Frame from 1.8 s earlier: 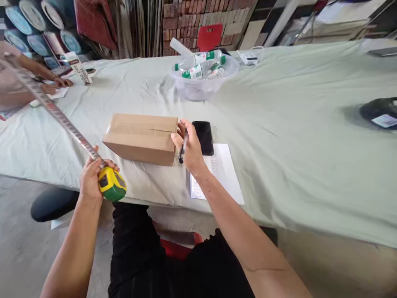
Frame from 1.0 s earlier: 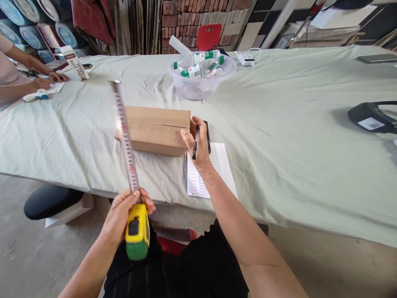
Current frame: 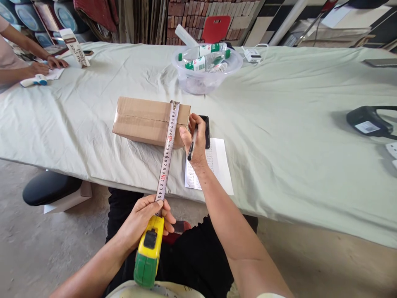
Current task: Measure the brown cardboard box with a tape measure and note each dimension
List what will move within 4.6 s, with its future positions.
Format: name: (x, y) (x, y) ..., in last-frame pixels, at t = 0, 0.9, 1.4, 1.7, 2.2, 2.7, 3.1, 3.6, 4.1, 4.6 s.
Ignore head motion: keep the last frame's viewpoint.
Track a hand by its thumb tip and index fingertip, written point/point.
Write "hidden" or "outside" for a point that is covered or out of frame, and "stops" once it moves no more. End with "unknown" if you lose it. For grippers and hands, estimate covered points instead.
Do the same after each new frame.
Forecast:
yellow and green tape measure: (149, 250) (140, 244) (143, 241) (138, 224) (84, 177) (82, 147) (78, 144) (78, 140) (81, 140) (83, 168)
clear pen with black grip: (192, 143) (194, 140) (195, 138) (197, 130) (243, 141) (204, 124) (199, 125) (197, 127) (196, 129) (197, 117)
left hand: (167, 198)/(167, 208) (164, 196)/(166, 207) (167, 194)/(168, 205) (158, 186)/(159, 194) (113, 161)/(116, 163) (115, 135)/(118, 126) (109, 132)/(117, 124) (110, 127)/(119, 125) (110, 128)/(117, 128) (116, 157)/(109, 162)
right hand: (179, 128)/(190, 116) (183, 124)/(189, 115) (184, 122)/(189, 114) (185, 115)/(190, 113) (229, 118)/(221, 120) (184, 106)/(182, 104) (177, 118)/(180, 110) (176, 124)/(179, 114) (175, 124)/(178, 114) (175, 106)/(181, 106)

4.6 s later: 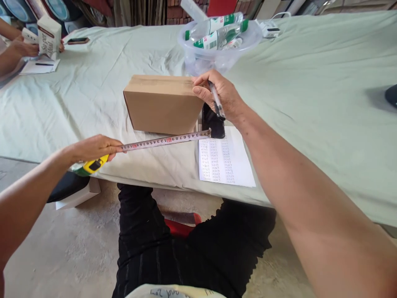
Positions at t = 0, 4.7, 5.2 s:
yellow and green tape measure: (91, 166) hidden (177, 182)
clear pen with black grip: (216, 100) outside (360, 150)
right hand: (192, 88)/(195, 89) (358, 109)/(307, 108) (344, 115)/(288, 122)

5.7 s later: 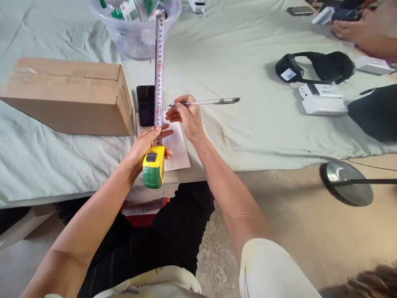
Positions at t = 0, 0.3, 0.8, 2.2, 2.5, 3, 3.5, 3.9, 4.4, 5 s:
yellow and green tape measure: (154, 166) (153, 163) (151, 161) (146, 159) stops
clear pen with black grip: (204, 103) (212, 109) (203, 108) (199, 108) stops
right hand: (173, 100)/(176, 104) (184, 104)/(186, 107) (178, 111)/(179, 113) stops

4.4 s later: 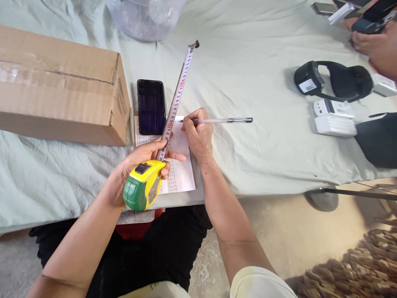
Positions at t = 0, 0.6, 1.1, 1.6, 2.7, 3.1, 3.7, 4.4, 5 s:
yellow and green tape measure: (144, 185) (143, 184) (144, 185) (144, 185) (144, 185) (144, 184) (126, 264) outside outside
clear pen with black grip: (215, 121) (213, 120) (216, 119) (213, 119) (216, 118) (236, 121) (244, 133) hidden hidden
left hand: (168, 141)/(175, 139) (167, 141)/(175, 139) (168, 140)/(176, 139) (168, 140)/(175, 138) (169, 140)/(175, 140) (168, 141)/(177, 141) (149, 203)/(156, 217) outside (60, 294)/(70, 297)
right hand: (187, 120)/(188, 124) (185, 120)/(186, 124) (188, 119)/(189, 123) (188, 120)/(188, 123) (188, 119)/(190, 124) (209, 107)/(207, 117) (208, 105)/(205, 113) (165, 235)/(161, 215) unknown

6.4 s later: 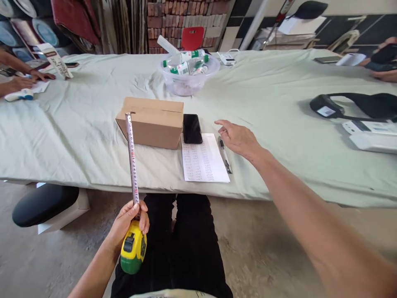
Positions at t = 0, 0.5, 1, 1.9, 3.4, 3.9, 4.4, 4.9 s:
yellow and green tape measure: (133, 248) (146, 224) (159, 223) (165, 204) (164, 212) (167, 210) (120, 205) (73, 158)
left hand: (140, 203)/(145, 210) (153, 178)/(159, 187) (163, 180)/(167, 190) (166, 166)/(168, 176) (165, 175)/(167, 181) (167, 175)/(168, 180) (143, 178)/(141, 182) (114, 146)/(117, 139)
right hand: (222, 133)/(213, 124) (161, 139)/(172, 93) (168, 144)/(175, 101) (166, 139)/(175, 89) (183, 100)/(173, 105) (182, 100)/(173, 104) (185, 97)/(174, 107) (181, 103)/(171, 106)

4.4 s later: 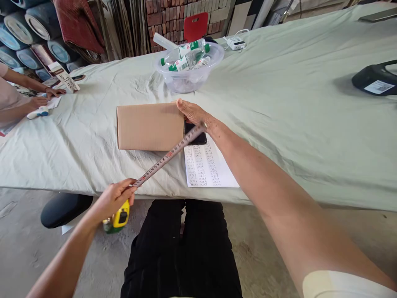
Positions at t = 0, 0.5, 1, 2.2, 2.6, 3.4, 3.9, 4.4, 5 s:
yellow and green tape measure: (117, 217) (73, 171) (70, 159) (75, 167) (94, 211) (202, 171) (199, 167) stops
brown cardboard box: (151, 127) (151, 131) (155, 133) (163, 136) (150, 119) stops
clear pen with black grip: (227, 164) (227, 164) (227, 164) (227, 164) (227, 164) (241, 154) (254, 131) (255, 135) (252, 135)
left hand: (140, 188)/(140, 191) (110, 157)/(115, 148) (106, 152)/(116, 143) (107, 159)/(114, 163) (118, 191)/(123, 198) (218, 143)/(224, 142) (216, 142)/(221, 142) stops
right hand: (177, 99)/(170, 110) (171, 107)/(166, 110) (170, 113)/(166, 111) (173, 121)/(170, 114) (194, 120)/(193, 106) (249, 146)/(241, 151) (229, 126)/(235, 129) (225, 135)/(226, 136) (224, 135)/(225, 136)

